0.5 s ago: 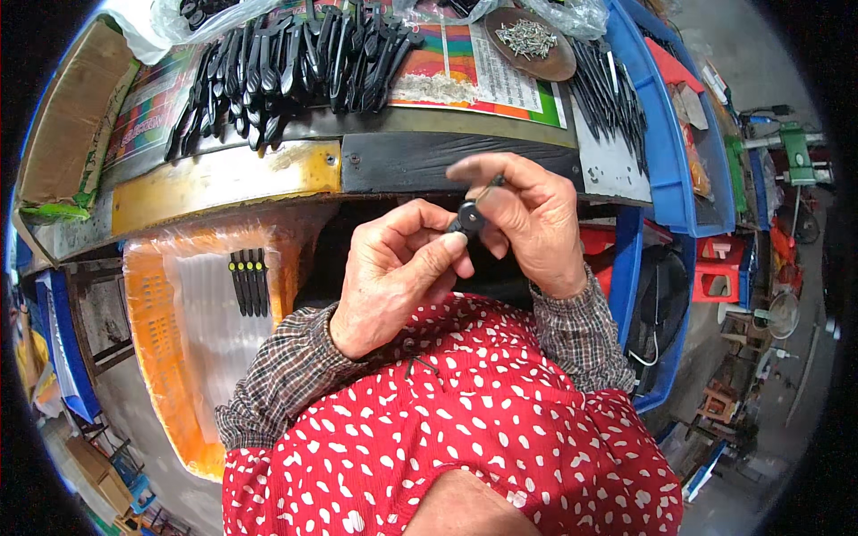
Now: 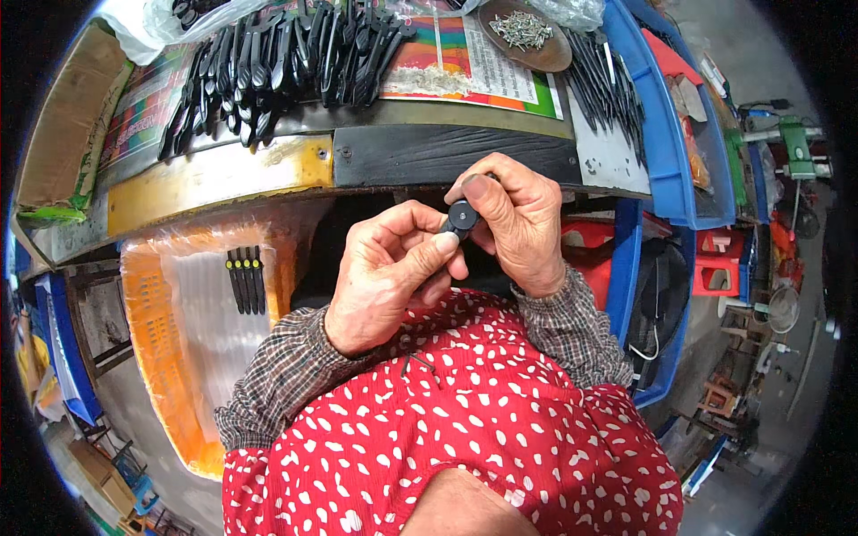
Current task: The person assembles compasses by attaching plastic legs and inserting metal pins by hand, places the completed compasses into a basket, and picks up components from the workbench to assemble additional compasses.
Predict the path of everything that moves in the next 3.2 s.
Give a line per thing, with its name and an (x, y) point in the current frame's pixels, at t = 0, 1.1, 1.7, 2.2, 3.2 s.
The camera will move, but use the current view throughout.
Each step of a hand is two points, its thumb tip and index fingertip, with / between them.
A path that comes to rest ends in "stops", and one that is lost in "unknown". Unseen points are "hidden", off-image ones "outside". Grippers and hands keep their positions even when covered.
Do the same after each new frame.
black plastic compass assembly: (461, 217) (466, 219) (455, 213) (461, 212) (475, 153)
left hand: (449, 236)/(453, 235) (455, 239)/(461, 239) (447, 234)/(450, 229) (453, 234)/(453, 216) (453, 185)/(460, 153)
right hand: (466, 181)/(460, 198) (468, 181)/(459, 205) (454, 209)/(450, 194) (474, 184)/(465, 182) (574, 13)/(569, 10)

